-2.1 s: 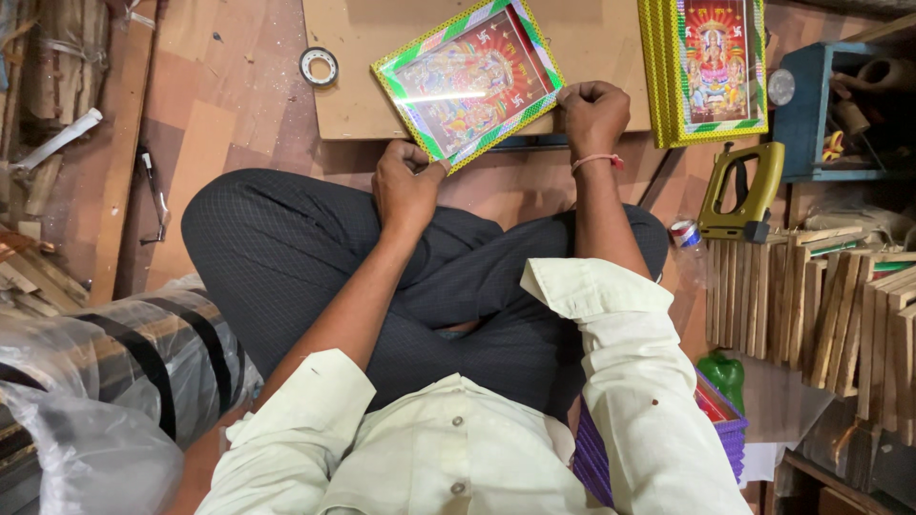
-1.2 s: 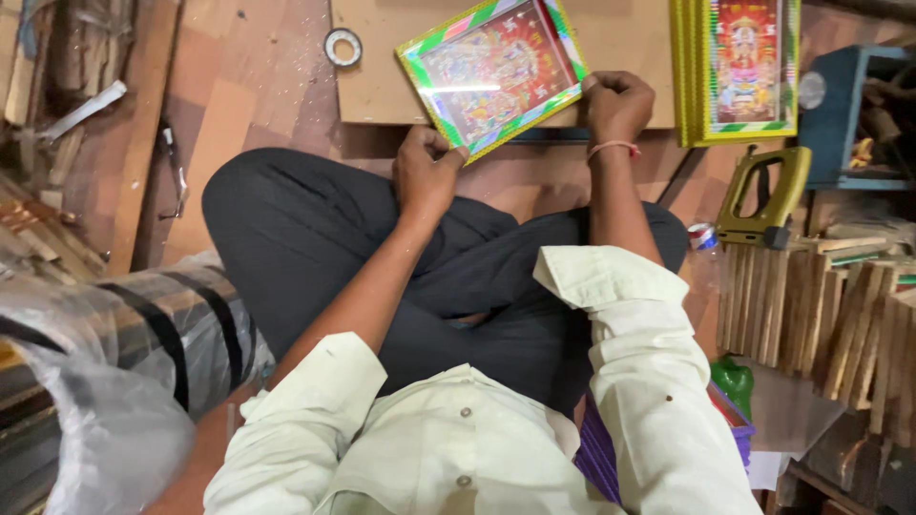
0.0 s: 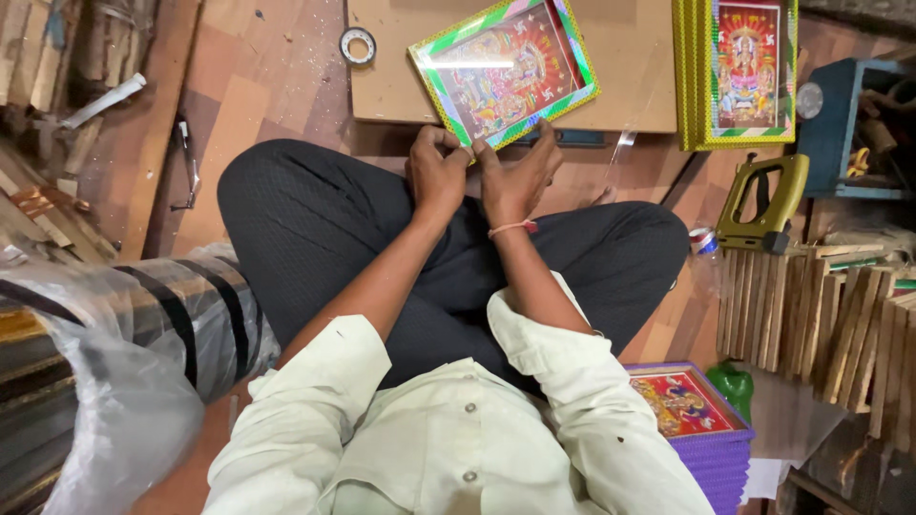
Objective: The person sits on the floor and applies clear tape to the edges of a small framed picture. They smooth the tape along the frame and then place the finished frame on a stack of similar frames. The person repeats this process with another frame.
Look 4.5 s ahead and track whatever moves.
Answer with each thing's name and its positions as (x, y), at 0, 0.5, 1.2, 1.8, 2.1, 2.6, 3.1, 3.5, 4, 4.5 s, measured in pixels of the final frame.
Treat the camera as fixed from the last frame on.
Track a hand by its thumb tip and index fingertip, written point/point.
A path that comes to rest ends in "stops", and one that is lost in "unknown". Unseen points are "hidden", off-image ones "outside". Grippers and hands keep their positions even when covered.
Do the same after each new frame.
green-trimmed yellow frame with red deity picture: (504, 72) (510, 68) (510, 68) (510, 70) (508, 71) (505, 71) (513, 77) (744, 44) (758, 68) (758, 68)
roll of shiny green tape: (448, 150) (455, 143) hidden hidden (455, 165) (444, 169) (432, 174) (430, 167) (419, 165) (367, 142)
left hand: (467, 147)/(452, 146) (475, 143)/(451, 136) (468, 145)/(455, 136) (468, 141)/(459, 133) (465, 139)/(461, 137) (479, 148)/(464, 157) (457, 150)/(449, 151) (441, 125)/(451, 134) (428, 126)/(440, 129) (376, 108)/(391, 126)
right hand: (476, 144)/(545, 120) (626, 105)/(630, 113) (491, 160)/(493, 131) (485, 161)/(488, 130) (486, 161)/(486, 132) (636, 99)/(650, 81) (608, 77)/(590, 87) (736, 102)/(732, 104) (695, 145)/(712, 142) (675, 445)/(730, 472)

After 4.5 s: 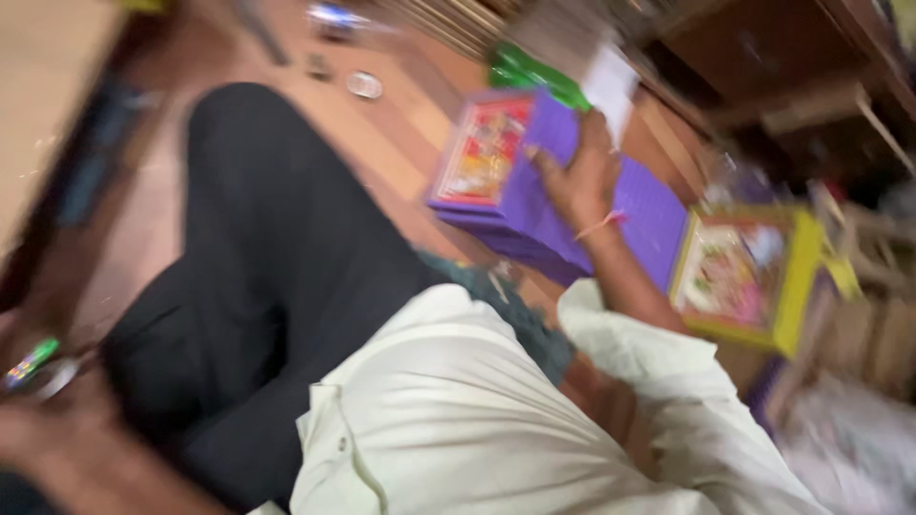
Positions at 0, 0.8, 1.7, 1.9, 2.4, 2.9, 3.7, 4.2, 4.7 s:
yellow frame with pale Ganesha picture: (736, 272) (725, 265) (315, 91) outside outside outside stops
small stack of yellow picture frames: (794, 283) (782, 247) (374, 147) (208, 107) (32, 226) (14, 216) (3, 201) stops
roll of shiny green tape: (43, 370) (9, 374) (125, 314) (149, 303) (160, 295) (153, 291) (151, 284) (160, 298) (157, 276)
left hand: outside/(32, 333) outside/(27, 312) (55, 297)/(80, 282) (77, 281)/(110, 262) (92, 266)/(106, 256) (98, 261)/(121, 265) (110, 277)/(73, 271) (112, 296)/(60, 282) (139, 278)/(36, 268)
right hand: (538, 157)/(582, 119) (724, 261)/(793, 275) unknown

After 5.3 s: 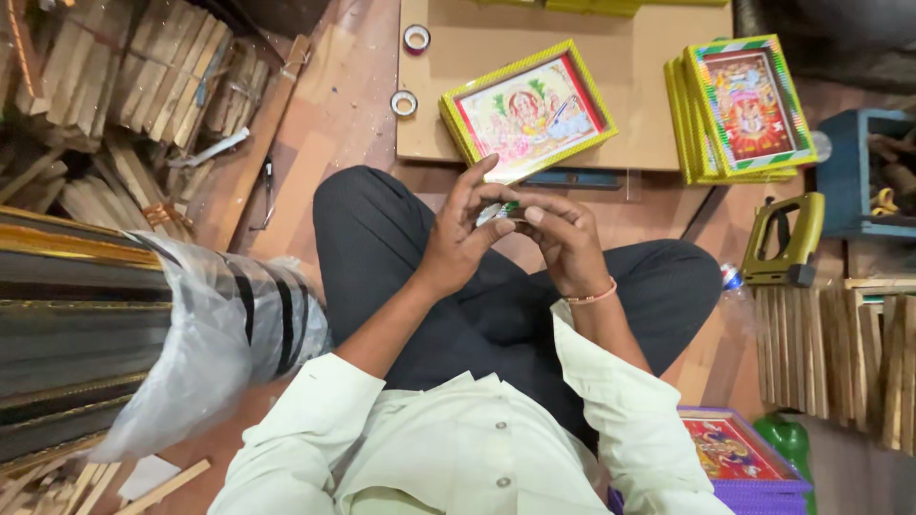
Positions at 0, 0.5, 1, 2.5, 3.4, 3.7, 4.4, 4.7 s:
roll of shiny green tape: (497, 216) (503, 226) (520, 196) (468, 198) (471, 200) (470, 200) (471, 197) (475, 190)
left hand: (511, 225)/(493, 158) (521, 237)/(507, 175) (520, 205)/(498, 214) (494, 189)/(472, 191) (496, 191)/(476, 189) stops
right hand: (535, 213)/(519, 198) (532, 218)/(526, 214) (550, 186)/(548, 182) (614, 143)/(630, 135) (619, 136)/(622, 133) (618, 136)/(620, 134) (540, 165)/(612, 159) (548, 176)/(608, 167)

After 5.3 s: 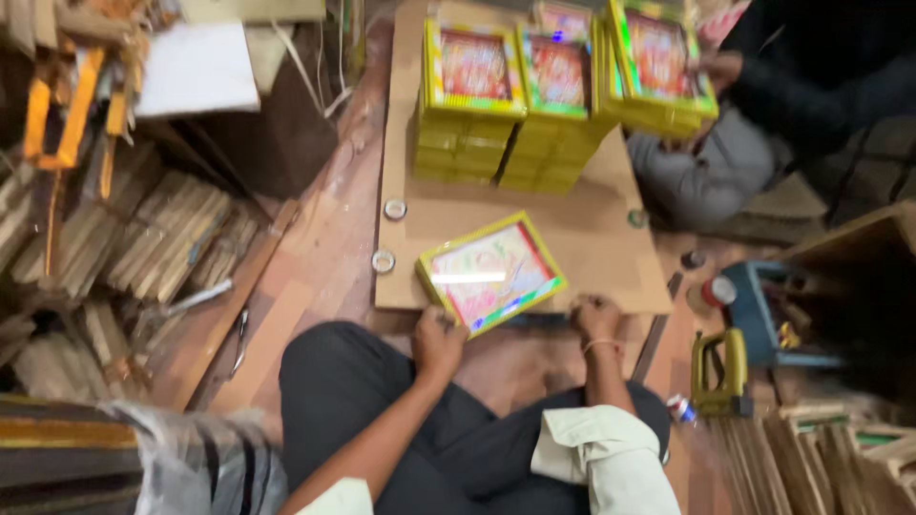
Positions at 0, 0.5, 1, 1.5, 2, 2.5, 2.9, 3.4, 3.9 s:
yellow frame with pale Ganesha picture: (494, 273) (497, 265) (497, 268) (495, 268) (495, 266) (491, 269) (465, 266) stops
roll of shiny green tape: (452, 338) (458, 344) (459, 346) (452, 348) (428, 295) (449, 338) (465, 374) (479, 358) (478, 359)
left hand: (465, 325)/(452, 321) (460, 328)/(457, 325) (462, 331)/(461, 325) (454, 324)/(457, 325) (423, 266)/(421, 265) (433, 282)/(413, 277) (464, 356)/(454, 341) (489, 366)/(473, 314) (494, 361)/(475, 338)
right hand: (573, 295)/(583, 287) (483, 345)/(481, 312) (485, 345)/(483, 313) (484, 345)/(481, 314) (589, 299)/(598, 284) (500, 339)/(516, 319) (537, 300)/(536, 293) (524, 353)/(512, 345) (505, 349)/(501, 345)

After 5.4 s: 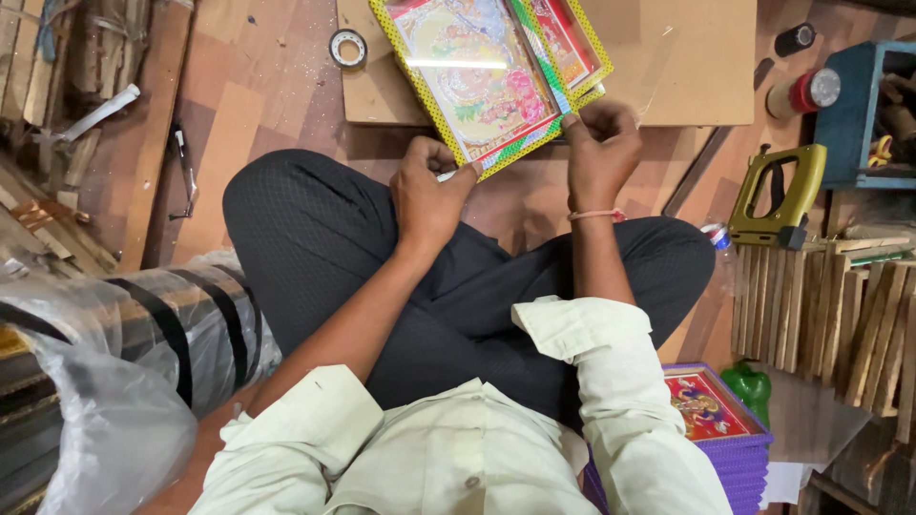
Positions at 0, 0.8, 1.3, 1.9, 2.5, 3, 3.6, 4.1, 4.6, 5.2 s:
roll of shiny green tape: (448, 176) (452, 174) (452, 166) hidden hidden hidden hidden (457, 166) (436, 153) (447, 179)
left hand: (475, 165)/(448, 163) (478, 164)/(456, 156) (477, 158)/(457, 157) (473, 158)/(453, 151) (472, 157)/(463, 150) (470, 159)/(464, 150) (469, 161)/(465, 152) (454, 135)/(457, 135) (427, 110)/(431, 120) (396, 9)/(382, 29)
right hand: (573, 115)/(584, 108) (578, 114)/(580, 103) (487, 154)/(558, 126) (634, 109)/(638, 112) (498, 173)/(500, 134) (494, 177)/(495, 140) (493, 176)/(492, 140) (499, 175)/(504, 144) (621, 109)/(634, 87) (509, 153)/(520, 135)

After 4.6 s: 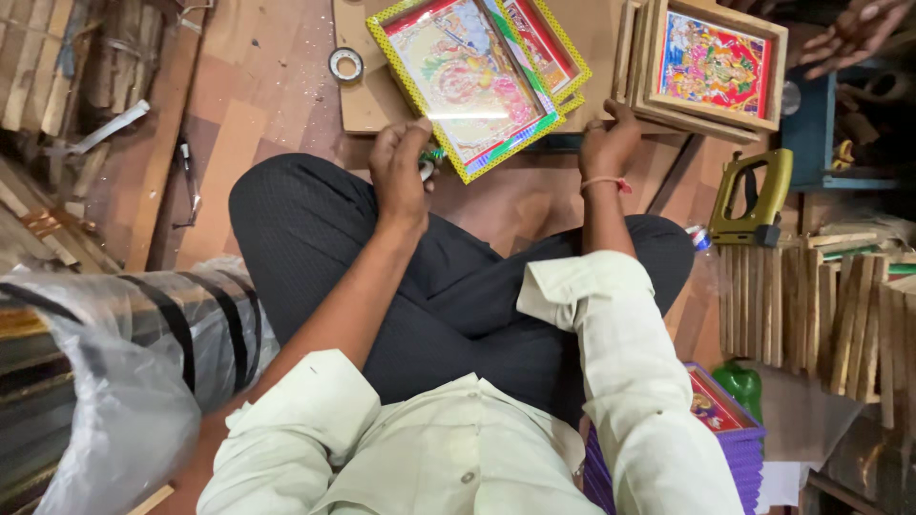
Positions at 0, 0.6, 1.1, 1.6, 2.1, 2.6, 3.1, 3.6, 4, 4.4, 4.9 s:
yellow frame with pale Ganesha picture: (465, 80) (469, 76) (482, 90) (484, 85) (484, 85) (484, 85) (480, 87) (480, 85) (481, 88) stops
roll of shiny green tape: (429, 162) (440, 186) (448, 206) (477, 194) (473, 188) (425, 180) (423, 186) (421, 184) (421, 184) (425, 185) (433, 186)
left hand: (420, 121)/(423, 131) (389, 31)/(376, 50) (448, 182)/(435, 159) (497, 206)/(473, 139) (491, 197)/(471, 183) (451, 169)/(423, 186) (450, 173)/(426, 168) (448, 172)/(425, 169) (448, 172)/(426, 168) (450, 174)/(429, 169) (454, 175)/(436, 167)
right hand: (602, 122)/(613, 101) (498, 162)/(508, 146) (581, 96)/(586, 83) (515, 183)/(499, 175) (501, 179)/(496, 176) (586, 102)/(585, 101) (582, 110)/(581, 112) (581, 110)/(581, 111) (579, 109)/(586, 108) (575, 105)/(580, 96) (586, 97)/(587, 95)

